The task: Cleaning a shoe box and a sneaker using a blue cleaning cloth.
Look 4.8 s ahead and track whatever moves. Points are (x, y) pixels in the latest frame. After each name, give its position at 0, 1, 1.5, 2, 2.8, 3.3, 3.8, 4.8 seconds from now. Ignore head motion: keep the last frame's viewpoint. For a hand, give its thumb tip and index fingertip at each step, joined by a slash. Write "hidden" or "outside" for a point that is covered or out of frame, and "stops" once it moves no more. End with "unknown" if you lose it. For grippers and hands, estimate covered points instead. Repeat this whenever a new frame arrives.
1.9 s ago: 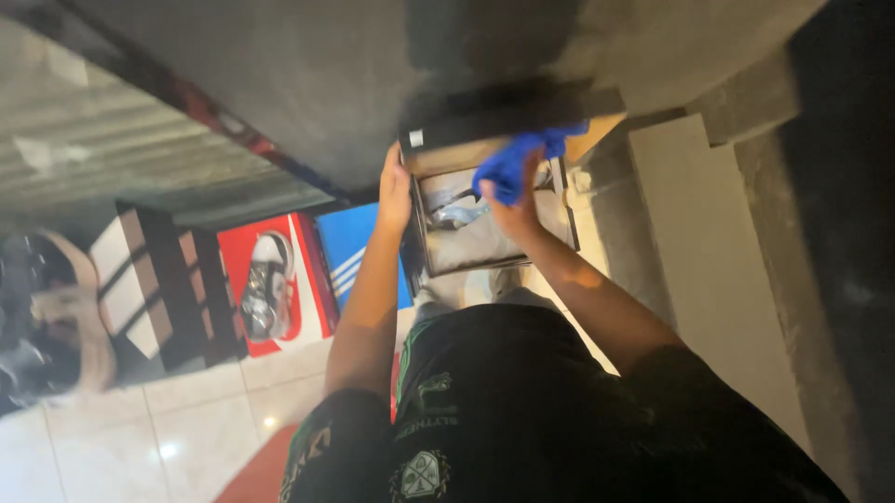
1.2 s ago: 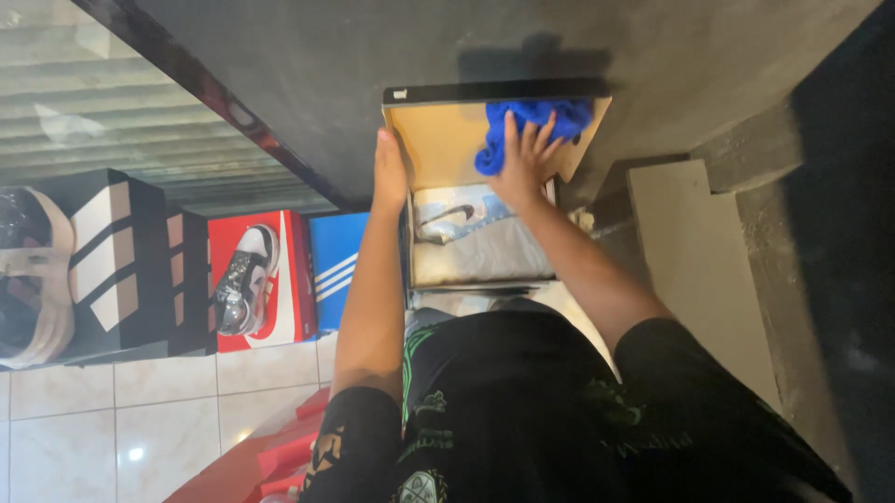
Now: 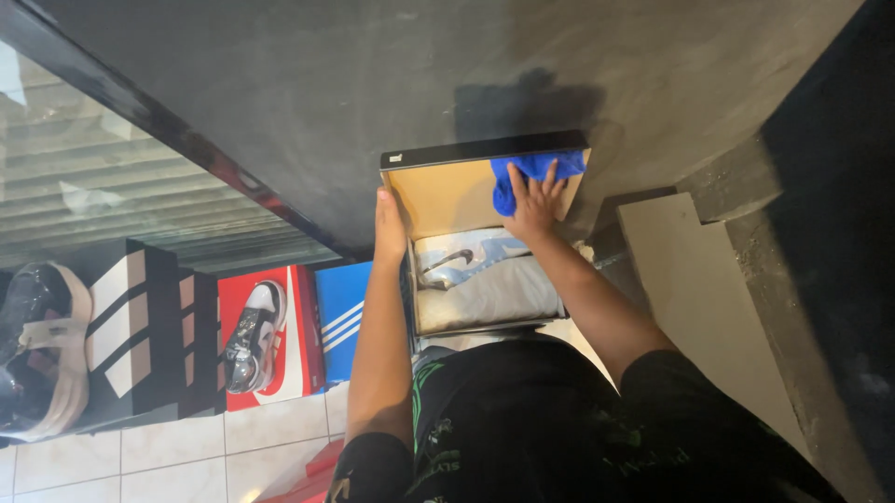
blue cleaning cloth: (531, 176) (433, 197) (520, 197) (465, 202) (483, 188) (436, 197) (444, 193) (509, 213)
right hand: (503, 213)/(502, 165) (429, 246)/(407, 207) (493, 240)/(492, 196) (461, 228)/(457, 218) (477, 224)/(452, 190) (429, 236)/(413, 201) (439, 236)/(423, 190) (506, 242)/(477, 228)

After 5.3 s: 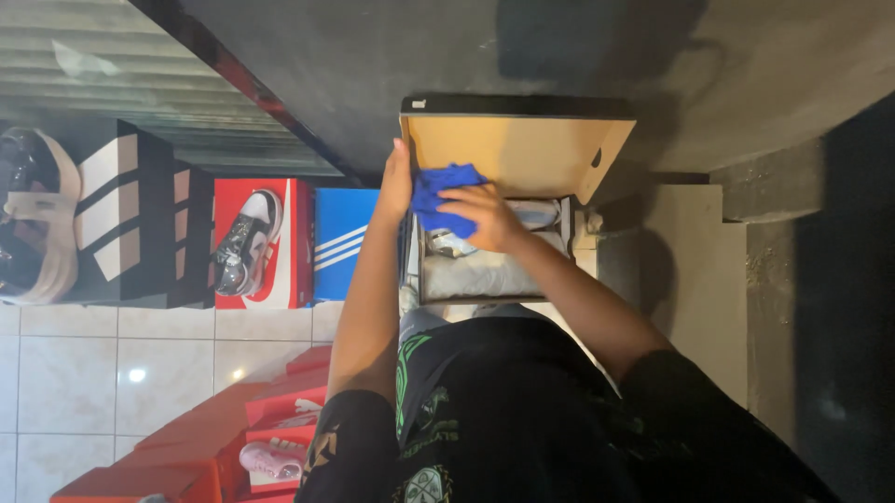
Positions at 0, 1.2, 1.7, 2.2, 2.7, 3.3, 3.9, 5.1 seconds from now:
blue cleaning cloth: (447, 196) (588, 158) (593, 155) (592, 201) (543, 318) (545, 309) (456, 285) (508, 251)
black shoe box with hinged lid: (503, 201) (526, 195) (528, 188) (501, 220) (511, 265) stops
white and light blue sneaker: (492, 224) (501, 220) (505, 216) (492, 259) (406, 277) (420, 274) (407, 273) (417, 269)
left hand: (402, 130)/(416, 131) (500, 236)/(496, 197) (498, 239)/(498, 205) (475, 289)/(455, 240) (368, 277)/(408, 234) (393, 258)/(422, 224) (396, 251)/(416, 218) (405, 242)/(422, 213)
right hand: (471, 224)/(444, 206) (591, 175)/(597, 107) (590, 164)/(600, 111) (589, 215)/(604, 157) (538, 330)/(583, 282) (534, 347)/(556, 297) (429, 346)/(455, 275) (516, 249)/(494, 234)

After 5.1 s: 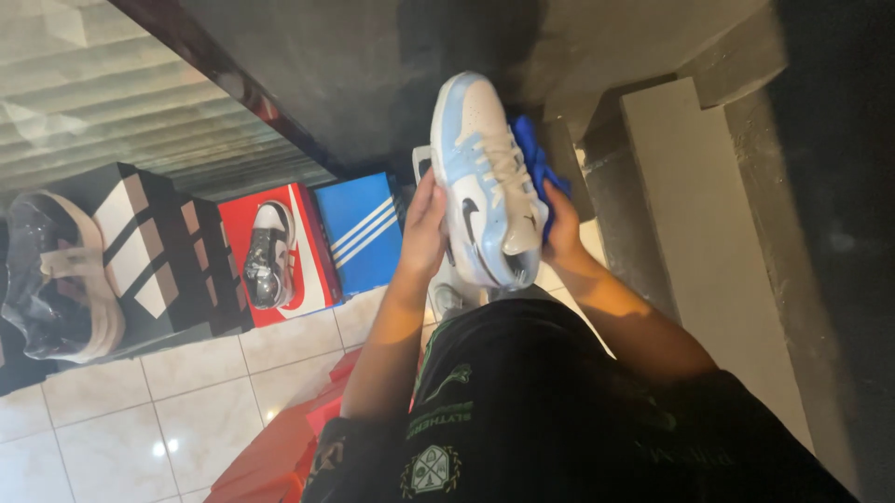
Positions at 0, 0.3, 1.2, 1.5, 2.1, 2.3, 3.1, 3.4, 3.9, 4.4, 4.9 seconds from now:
blue cleaning cloth: (536, 170) (530, 191) (500, 128) (509, 120) (497, 142) (483, 141) (468, 196) (470, 175) (488, 214) (484, 179) (490, 166)
white and light blue sneaker: (482, 182) (477, 215) (490, 235) (497, 237) (483, 231) (483, 225) (477, 215) (479, 222) (459, 181) (430, 139) (443, 120)
left hand: (441, 188)/(444, 163) (430, 208)/(462, 190) (456, 232)/(462, 186) (467, 231)/(467, 187) (456, 232)/(457, 190) (454, 218)/(449, 176) (407, 216)/(445, 218) (431, 207)/(446, 193) (421, 193)/(417, 162) (397, 171)/(388, 138) (402, 158)/(401, 127)
right hand: (543, 165)/(517, 160) (540, 210)/(531, 172) (491, 202)/(480, 150) (496, 187)/(490, 131) (496, 221)/(486, 154) (480, 230)/(456, 169) (470, 275)/(444, 247) (490, 261)/(454, 226) (489, 287)/(455, 248) (466, 254)/(429, 199) (462, 237)/(429, 184)

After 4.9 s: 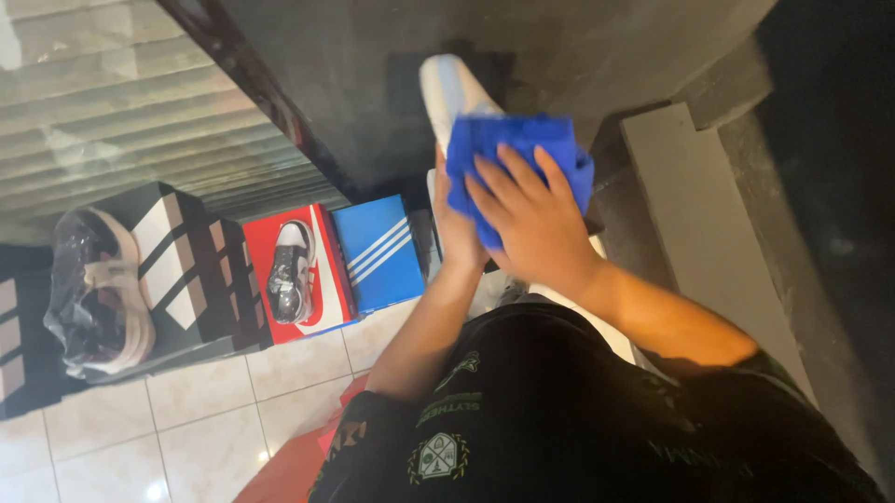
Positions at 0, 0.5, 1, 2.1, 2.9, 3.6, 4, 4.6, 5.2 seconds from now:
blue cleaning cloth: (517, 168) (561, 220) (579, 201) (545, 195) (555, 205) (542, 175) (562, 186) (513, 185) (501, 162)
white and light blue sneaker: (468, 133) (481, 159) (503, 191) (507, 232) (496, 220) (498, 226) (500, 177) (460, 193) (468, 194)
left hand: (432, 167)/(430, 140) (424, 152)/(474, 133) (474, 198)/(475, 173) (475, 242)/(485, 217) (456, 236)/(472, 217) (457, 237)/(477, 217) (450, 190)/(434, 151) (437, 193)/(439, 164) (431, 173)/(451, 157)
right hand: (491, 236)/(463, 184) (515, 268)/(529, 237) (586, 198)/(562, 157) (532, 226)/(547, 160) (533, 202)/(535, 163) (531, 185)/(537, 138) (571, 191)/(555, 154) (503, 232)/(514, 176) (490, 224)/(481, 175)

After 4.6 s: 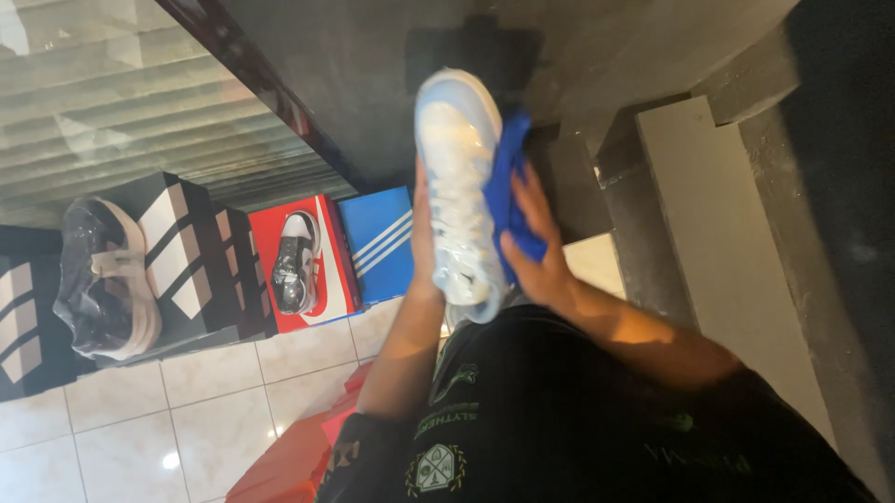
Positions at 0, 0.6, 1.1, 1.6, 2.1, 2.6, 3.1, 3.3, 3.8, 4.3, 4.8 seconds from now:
blue cleaning cloth: (512, 189) (499, 165) (489, 173) (489, 149) (504, 132) (517, 124) (500, 241) (510, 219) (545, 233) (544, 158) (525, 148)
white and light blue sneaker: (460, 193) (471, 192) (475, 191) (489, 238) (483, 208) (497, 219) (470, 166) (468, 169) (487, 193) (513, 230) (508, 232)
left hand: (436, 193)/(440, 162) (433, 170)/(455, 153) (434, 185)/(424, 157) (451, 211)/(442, 181) (448, 204)/(431, 166) (459, 199)/(451, 163) (427, 172)/(408, 138) (433, 175)/(416, 148) (452, 180)/(447, 150) (473, 215)/(463, 174) (464, 220)/(460, 185)
right hand: (501, 236)/(513, 179) (486, 228)/(478, 178) (482, 232)/(471, 181) (461, 220)/(435, 179) (490, 168)/(498, 105) (486, 206)/(467, 155) (480, 316)/(452, 285) (481, 298)/(461, 253) (540, 257)/(538, 200) (505, 234)/(487, 193) (492, 225)/(471, 185)

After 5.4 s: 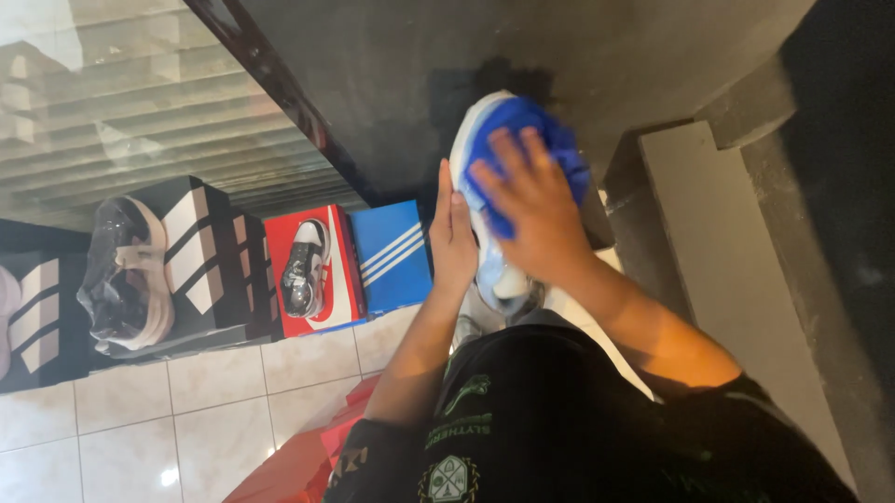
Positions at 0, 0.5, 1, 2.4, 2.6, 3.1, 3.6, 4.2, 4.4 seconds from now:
blue cleaning cloth: (524, 156) (500, 166) (548, 248) (589, 135) (557, 133) (484, 202) (514, 177) (522, 135) (491, 245)
white and light blue sneaker: (496, 207) (460, 194) (492, 192) (548, 241) (523, 244) (467, 234) (483, 242) (498, 246) (494, 205)
left hand: (454, 198)/(440, 164) (423, 185)/(417, 156) (434, 174)/(451, 140) (525, 250)/(516, 217) (494, 251)/(494, 218) (441, 243)/(453, 217) (422, 242)/(441, 224) (428, 233)/(451, 219) (449, 217)/(475, 204)
right hand: (487, 215)/(472, 171) (493, 187)/(492, 134) (540, 206)/(520, 196) (588, 195)/(573, 158) (542, 200)/(529, 155) (473, 262)/(450, 232) (499, 232)/(480, 221) (503, 204)/(476, 170) (492, 298)/(461, 284)

